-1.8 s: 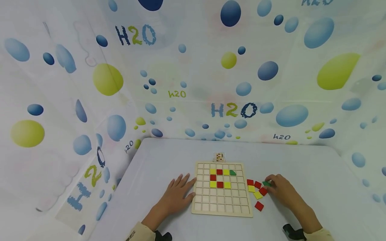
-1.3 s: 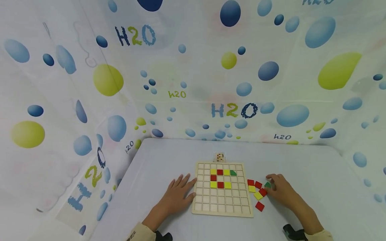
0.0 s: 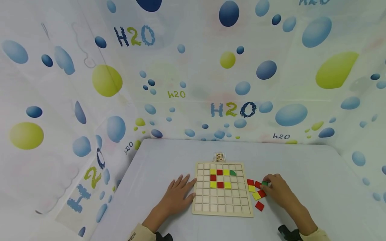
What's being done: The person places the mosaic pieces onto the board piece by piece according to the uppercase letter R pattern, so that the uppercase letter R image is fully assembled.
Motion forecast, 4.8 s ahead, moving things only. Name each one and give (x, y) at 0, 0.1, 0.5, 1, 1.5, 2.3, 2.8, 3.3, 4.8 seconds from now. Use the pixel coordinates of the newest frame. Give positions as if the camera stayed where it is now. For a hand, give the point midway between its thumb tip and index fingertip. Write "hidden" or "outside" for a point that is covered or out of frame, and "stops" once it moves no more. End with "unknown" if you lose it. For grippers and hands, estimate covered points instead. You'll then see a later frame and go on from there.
green quarter-circle tile: (265, 183) (259, 182) (240, 183) (235, 184) stops
red square tile: (258, 184) (258, 184) (258, 184) (258, 184) (258, 184) (258, 184) (258, 183) (258, 177) (236, 176)
right hand: (256, 185) (252, 184) (233, 185) (227, 187) (229, 187) (252, 179) (252, 183) (251, 179) (229, 177)

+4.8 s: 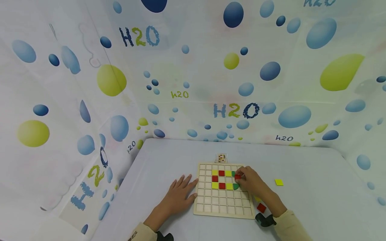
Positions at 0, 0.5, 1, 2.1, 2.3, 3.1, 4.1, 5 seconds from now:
red square tile: (264, 195) (264, 195) (264, 195) (264, 195) (264, 192) (260, 180) (223, 187) (215, 192)
right hand: (231, 178) (230, 180) (231, 180) (260, 192) (259, 192) (253, 182) (215, 187) (210, 195)

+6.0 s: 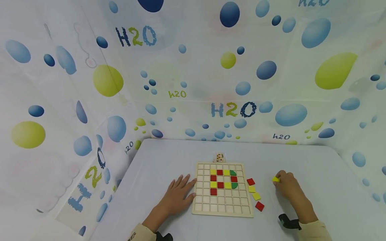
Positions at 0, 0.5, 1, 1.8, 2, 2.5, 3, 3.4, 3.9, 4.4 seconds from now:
yellow square tile: (271, 180) (267, 180) (264, 180) (239, 183) (229, 187) (221, 192) stops

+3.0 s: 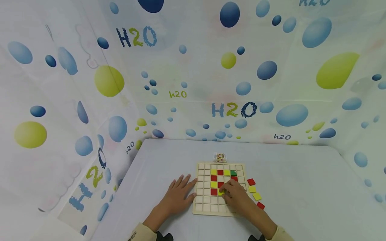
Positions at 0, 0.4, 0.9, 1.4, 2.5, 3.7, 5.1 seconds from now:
yellow square tile: (253, 189) (253, 188) (253, 187) (255, 184) (259, 183) (216, 198) (213, 200)
right hand: (216, 196) (223, 194) (249, 188) (250, 186) (253, 185) (209, 199) (243, 176)

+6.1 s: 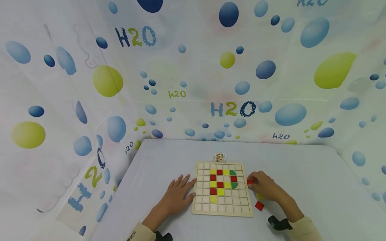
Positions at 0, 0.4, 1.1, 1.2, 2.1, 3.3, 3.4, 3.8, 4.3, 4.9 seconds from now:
red square tile: (250, 182) (239, 187) (228, 197) stops
red square tile: (259, 206) (259, 206) hidden hidden hidden (259, 206) (258, 205) (256, 204) (257, 212) (231, 200)
right hand: (243, 184) (232, 188) (221, 199) (221, 199) (221, 203) (255, 207) (252, 207) (249, 206) (250, 214) (225, 201)

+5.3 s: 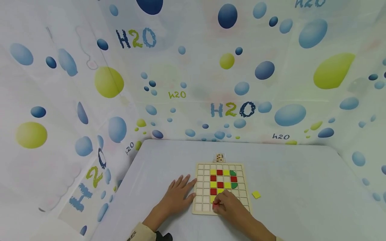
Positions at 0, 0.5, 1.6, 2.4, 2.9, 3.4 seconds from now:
yellow square tile: (256, 195) (256, 195) hidden (258, 190) (255, 198) (240, 205)
right hand: (209, 208) (208, 210) (239, 192) (252, 192) (249, 200) (235, 206)

